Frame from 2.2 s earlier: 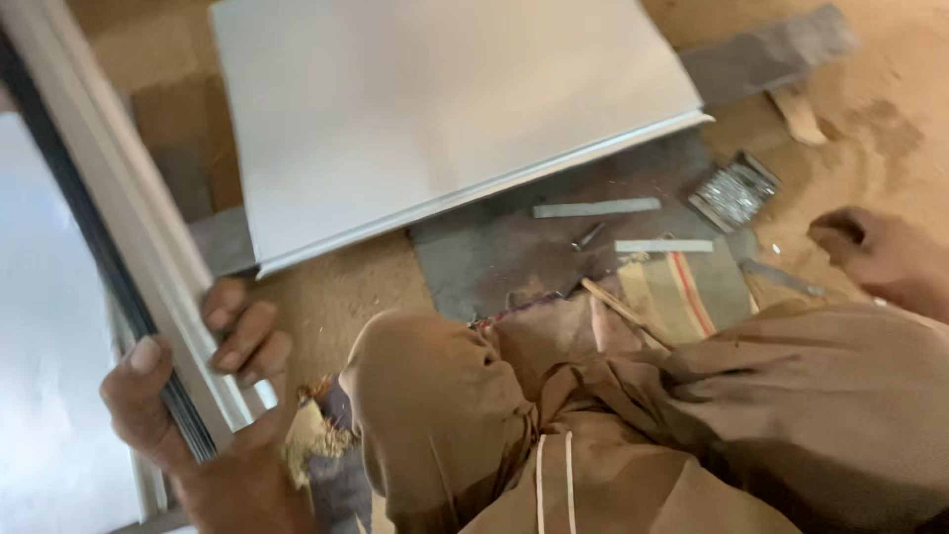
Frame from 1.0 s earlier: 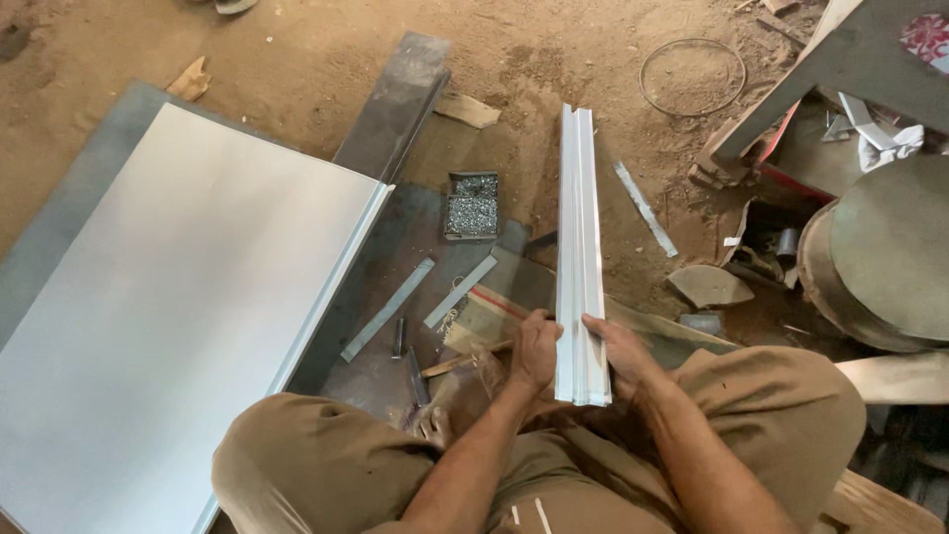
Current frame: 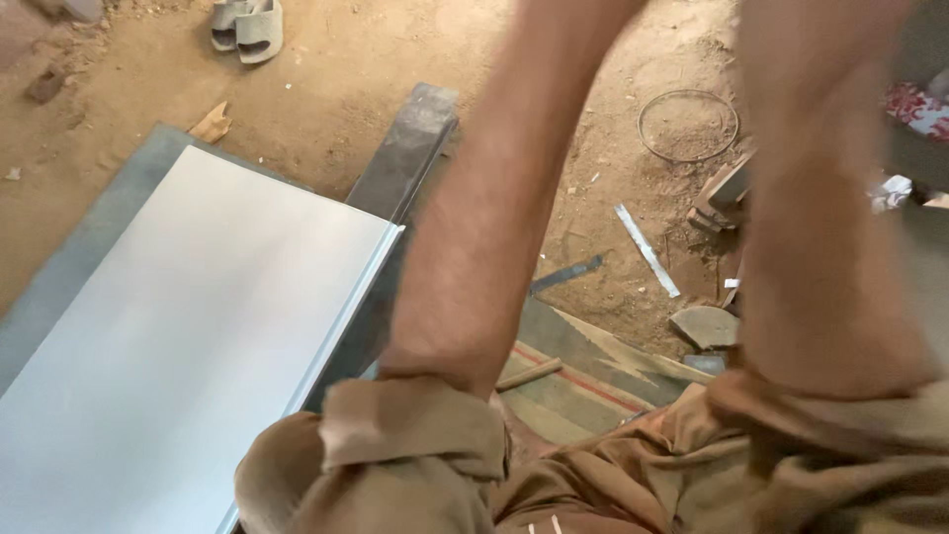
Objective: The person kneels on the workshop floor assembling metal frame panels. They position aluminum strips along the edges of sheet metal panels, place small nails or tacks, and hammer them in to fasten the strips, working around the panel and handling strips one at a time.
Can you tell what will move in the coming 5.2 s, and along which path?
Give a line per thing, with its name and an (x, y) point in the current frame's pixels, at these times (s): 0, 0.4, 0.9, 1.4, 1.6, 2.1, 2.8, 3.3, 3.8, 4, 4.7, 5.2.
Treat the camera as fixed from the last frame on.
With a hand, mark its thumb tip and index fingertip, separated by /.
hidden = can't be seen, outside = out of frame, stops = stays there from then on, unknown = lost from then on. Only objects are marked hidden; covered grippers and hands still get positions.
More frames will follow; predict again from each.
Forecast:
ribbed aluminum channel strip: (590, 203) (583, 209) (432, 67) (693, 43) (569, 242) (455, 159) (608, 153) (563, 186) (535, 228) (535, 235) (445, 230) (410, 278)
ribbed aluminum channel strip: hidden hidden hidden hidden hidden hidden hidden hidden hidden hidden (545, 204) (602, 204)
left hand: (646, 58)/(639, 51) (533, 299)/(522, 301) unknown
right hand: (710, 59)/(708, 16) (541, 344)/(535, 354) (655, 142)/(672, 125) (726, 66)/(666, 86) (553, 325)/(540, 348) (657, 215)/(698, 156) (572, 277)/(564, 277) (588, 366)/(603, 343) (611, 386)/(613, 355) (607, 384)/(606, 353) (593, 325)/(592, 302) (585, 266)/(627, 228)

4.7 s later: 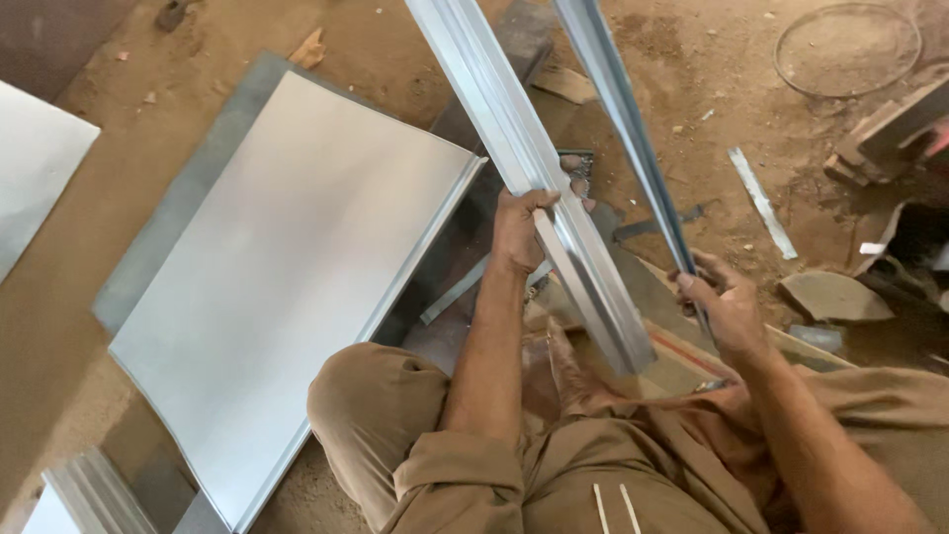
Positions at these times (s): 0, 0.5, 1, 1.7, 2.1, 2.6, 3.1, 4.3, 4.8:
ribbed aluminum channel strip: (522, 156) (479, 199) (539, 228) (377, 373) (356, 376) (341, 395) (139, 331) (281, 277) (307, 273)
ribbed aluminum channel strip: (638, 141) (709, 144) (697, 176) (655, 288) stops
left hand: (554, 188)/(570, 167) (523, 323)/(530, 293) (543, 415)/(554, 362) (477, 515)/(493, 447) (466, 494)/(477, 446) outside/(455, 459) (200, 400)/(149, 357) (336, 311)/(317, 303) (363, 321)/(332, 297)
right hand: (679, 277)/(681, 253) (677, 213)/(738, 171) outside (304, 178)/(191, 371) (286, 335)/(224, 430) (294, 283)/(248, 380) (335, 221)/(343, 199) (497, 308)/(469, 295) (481, 287)/(476, 274)

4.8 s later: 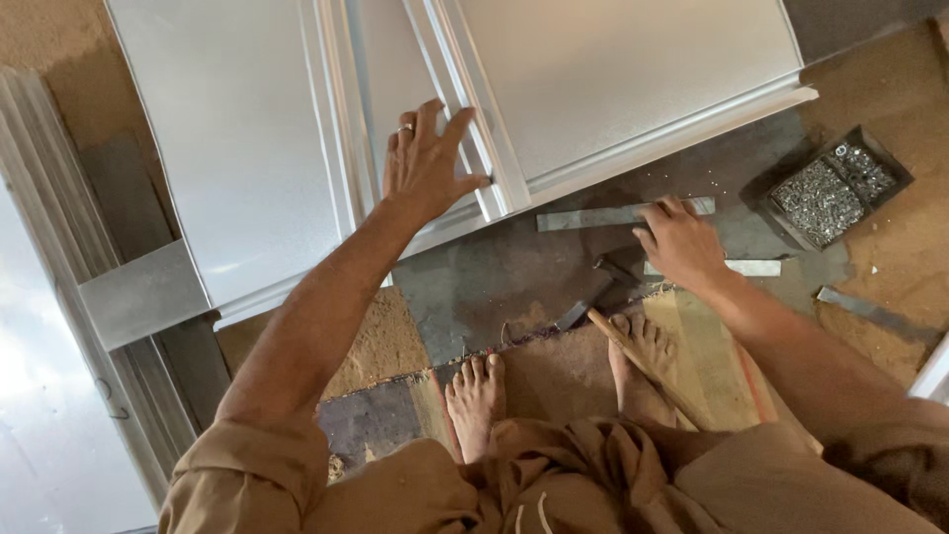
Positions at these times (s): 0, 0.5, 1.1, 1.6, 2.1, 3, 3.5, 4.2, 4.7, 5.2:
ribbed aluminum channel strip: (452, 67) (448, 28) (447, 81) outside (521, 48) outside outside (512, 4) (515, 36) (525, 61)
flat gray metal strip: (623, 215) (600, 237) (594, 185) (639, 123) (638, 113) (656, 178) (666, 210) stops
left hand: (485, 187)/(460, 122) (480, 215)/(503, 168) (496, 187)/(492, 125) (568, 179)/(554, 111) (564, 201)/(559, 118) (560, 193)/(556, 110) (562, 194)/(558, 112) (564, 216)/(551, 126) (537, 187)/(552, 136) (537, 179)/(557, 131)
right hand: (632, 234)/(636, 214) (650, 244)/(637, 217) (644, 200)/(610, 168) (696, 105)/(681, 87) (686, 95)/(673, 92) (824, 223)/(807, 182) unknown

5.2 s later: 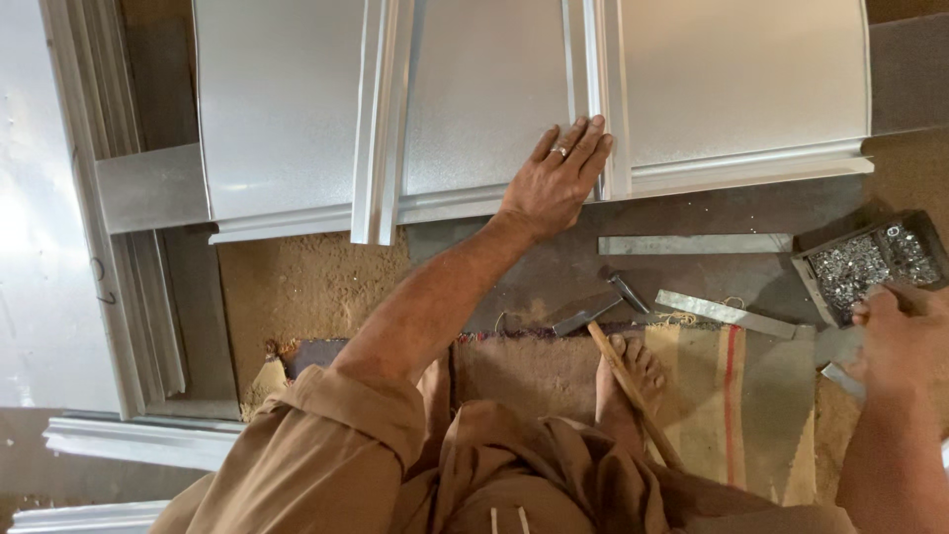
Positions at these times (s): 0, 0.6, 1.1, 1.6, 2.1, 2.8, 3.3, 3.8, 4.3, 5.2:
ribbed aluminum channel strip: (596, 52) (594, 59) (599, 66) (603, 54) (598, 58) (596, 66) (595, 78) (594, 73) (594, 63) (590, 47)
sheet metal panel with folded edge: (526, 59) (520, 66) (536, 71) (523, 59) (515, 64) (471, 67) stops
wooden-handled hammer: (620, 371) (620, 371) (620, 371) (620, 371) (620, 371) (636, 352) (672, 182) (712, 164) (660, 179) (864, 100)
left hand: (573, 178)/(608, 134) (575, 183)/(606, 139) (578, 175)/(608, 137) (572, 159)/(607, 100) (573, 158)/(606, 112) (585, 185)/(606, 153) (591, 182)/(604, 152) stops
right hand: (879, 275)/(872, 274) (935, 274)/(916, 293) (731, 238)/(731, 238) (637, 174)/(638, 177) (657, 161)/(653, 169) (660, 365)/(668, 380) (694, 233)/(719, 247) (697, 218)/(724, 237) (679, 220)/(708, 236) (784, 219)/(784, 236)

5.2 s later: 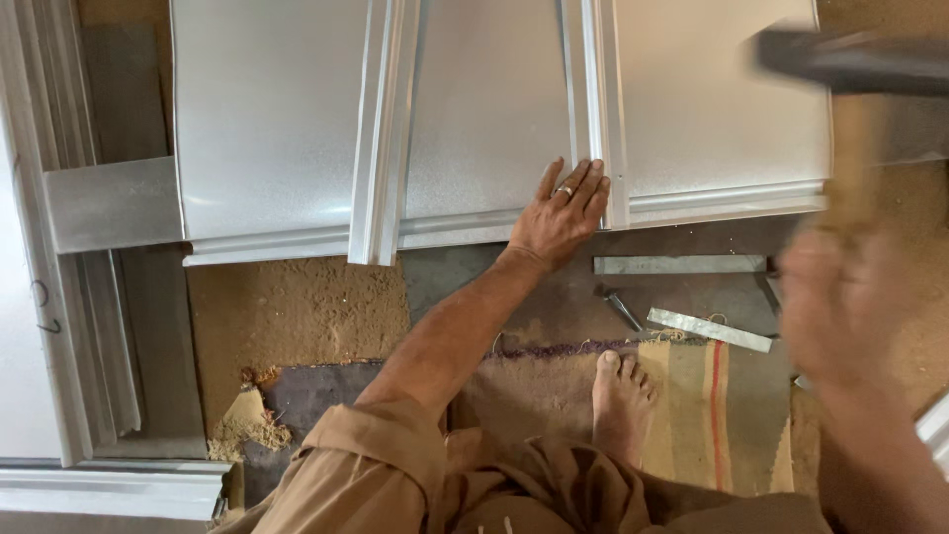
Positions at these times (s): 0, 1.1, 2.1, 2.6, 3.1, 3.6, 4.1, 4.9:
ribbed aluminum channel strip: (593, 82) (594, 115) (619, 145) (598, 131) (591, 116) (593, 38) outside outside
sheet metal panel with folded edge: (497, 82) (524, 125) (565, 145) (539, 121) (487, 151) stops
wooden-handled hammer: (853, 148) (613, 382) stops
flat gray metal strip: (679, 264) (679, 264) (679, 264) (679, 264) (679, 264) (663, 277) outside outside
left hand: (589, 202)/(602, 175) (504, 218)/(519, 203) (522, 211)/(524, 190) (518, 214)/(524, 212) (585, 155)/(559, 123) (608, 113)/(569, 60) (602, 109)/(573, 69) (602, 114)/(573, 77)
right hand: (781, 250)/(779, 264) (649, 329)/(645, 324) (591, 205)/(589, 205) (626, 243)/(627, 252) (646, 278)/(659, 249) (661, 294)/(645, 285) outside outside

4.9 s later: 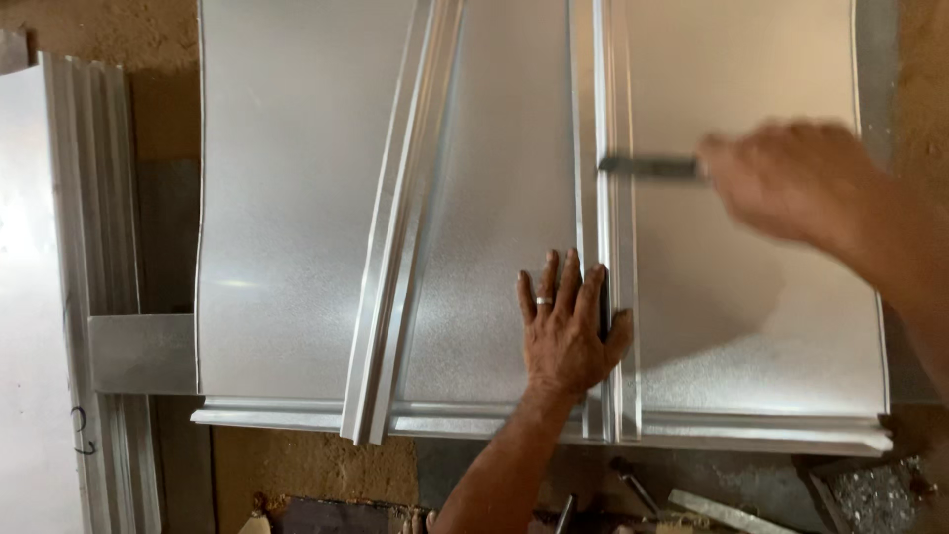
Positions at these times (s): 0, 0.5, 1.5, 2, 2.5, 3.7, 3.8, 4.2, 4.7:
ribbed aluminum channel strip: (603, 200) (625, 383) outside stops
wooden-handled hammer: (566, 515) outside (661, 486) (638, 480) (661, 502) outside (629, 462) outside outside
flat gray metal strip: (667, 168) outside stops
left hand: (625, 314)/(596, 266) (619, 384)/(597, 300) (602, 423)/(596, 319) (600, 424)/(596, 320) (595, 431)/(596, 322) (595, 435)/(598, 323) (595, 432)/(596, 321) (595, 433)/(596, 323) (411, 293)/(357, 249)
right hand: (731, 178)/(752, 193) outside/(688, 533) (680, 496)/(705, 502) (681, 501)/(709, 509) (678, 507)/(707, 516) (686, 516)/(703, 524) (666, 480)/(693, 487) outside outside

